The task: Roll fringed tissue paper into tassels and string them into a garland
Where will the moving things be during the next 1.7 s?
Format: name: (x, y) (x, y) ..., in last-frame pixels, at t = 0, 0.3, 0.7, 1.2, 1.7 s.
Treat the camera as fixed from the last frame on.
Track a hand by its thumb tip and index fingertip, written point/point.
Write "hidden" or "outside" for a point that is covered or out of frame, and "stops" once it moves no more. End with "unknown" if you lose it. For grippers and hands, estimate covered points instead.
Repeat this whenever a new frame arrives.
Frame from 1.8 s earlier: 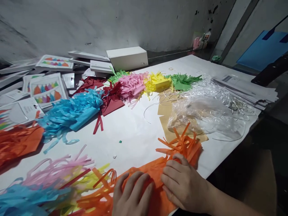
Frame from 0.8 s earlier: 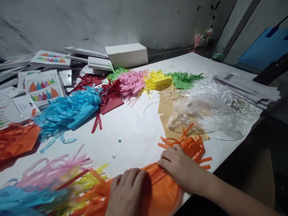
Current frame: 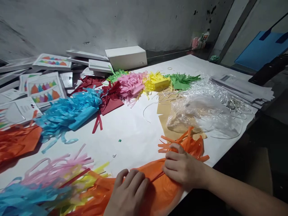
left hand: (142, 187)/(148, 184) (143, 190)/(148, 187) (143, 186)/(147, 186) (140, 176)/(145, 182) (143, 174)/(147, 182)
right hand: (168, 168)/(169, 174) (168, 171)/(171, 176) (162, 169)/(165, 176) (163, 167)/(165, 171) (160, 173)/(159, 177)

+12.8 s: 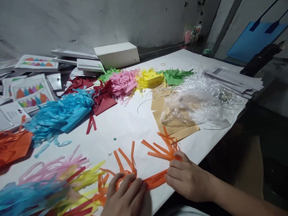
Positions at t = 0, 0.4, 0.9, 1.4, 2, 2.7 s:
left hand: (138, 191)/(147, 186) (145, 188)/(148, 185) (143, 189)/(150, 185) (138, 184)/(141, 186) (137, 181)/(146, 184) (144, 190)/(150, 186)
right hand: (170, 179)/(173, 184) (167, 177)/(169, 186) (162, 182)/(160, 187) (169, 168)/(169, 174) (169, 166)/(166, 173) (171, 177)/(170, 181)

